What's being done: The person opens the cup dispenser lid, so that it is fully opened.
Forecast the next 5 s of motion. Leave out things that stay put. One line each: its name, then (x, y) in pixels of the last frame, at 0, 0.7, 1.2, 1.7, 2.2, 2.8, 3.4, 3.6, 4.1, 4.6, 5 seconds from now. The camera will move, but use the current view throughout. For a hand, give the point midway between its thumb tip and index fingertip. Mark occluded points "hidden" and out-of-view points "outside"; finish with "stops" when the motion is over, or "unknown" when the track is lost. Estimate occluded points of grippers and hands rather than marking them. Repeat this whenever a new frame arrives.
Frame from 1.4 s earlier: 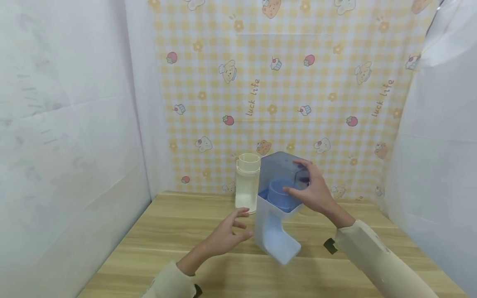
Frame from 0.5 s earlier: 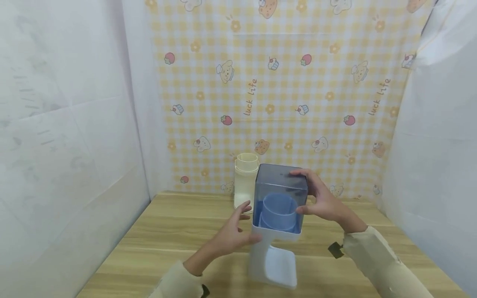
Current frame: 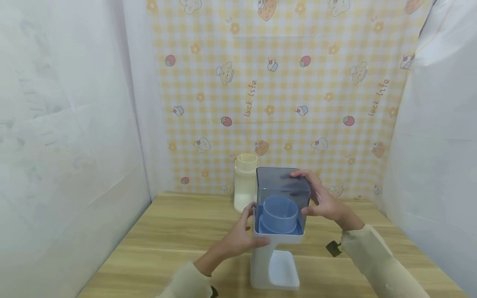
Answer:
translucent gray dispenser lid: (282, 199) (282, 198) (283, 198) (283, 198) (284, 197) (284, 198) (285, 197) (284, 199) (282, 196) (293, 187) (299, 175)
right hand: (293, 192) (288, 195) (288, 194) (290, 197) (290, 195) (292, 194) (290, 190) (290, 192) (290, 194) (300, 178) (311, 164)

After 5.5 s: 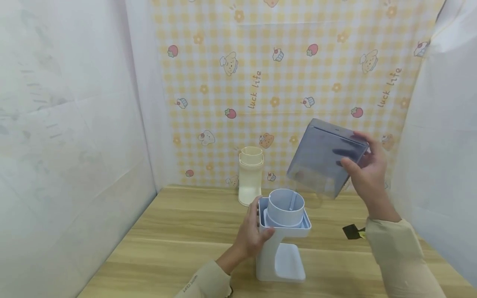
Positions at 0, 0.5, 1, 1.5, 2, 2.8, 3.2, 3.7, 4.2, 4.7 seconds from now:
translucent gray dispenser lid: (326, 158) (333, 163) (332, 176) (326, 192) (326, 201) (323, 206) stops
left hand: (266, 212) (265, 212) (265, 213) (264, 213) (265, 212) (264, 212) (264, 212) (260, 211) (259, 208) (261, 201)
right hand: (345, 145) (352, 153) (348, 171) (336, 186) (333, 195) (325, 200) (326, 202) (328, 203) (329, 202) (344, 197)

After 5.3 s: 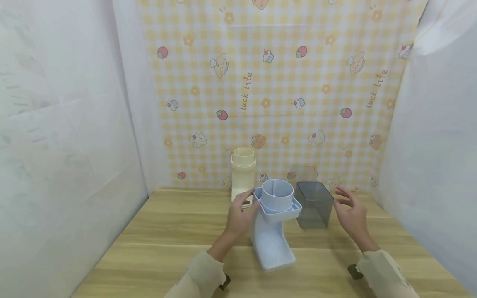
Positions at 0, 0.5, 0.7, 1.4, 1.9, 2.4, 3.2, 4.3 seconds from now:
light blue cup dispenser base: (274, 223) (276, 219) (275, 213) (274, 201) (274, 193) (274, 189) (272, 183) (271, 177)
left hand: (255, 196) (265, 200) (265, 197) (265, 186) (264, 180) (265, 177) (264, 171) (262, 165)
right hand: (336, 196) (331, 197) (329, 198) (321, 198) (319, 198) (317, 201) (312, 202) (307, 202)

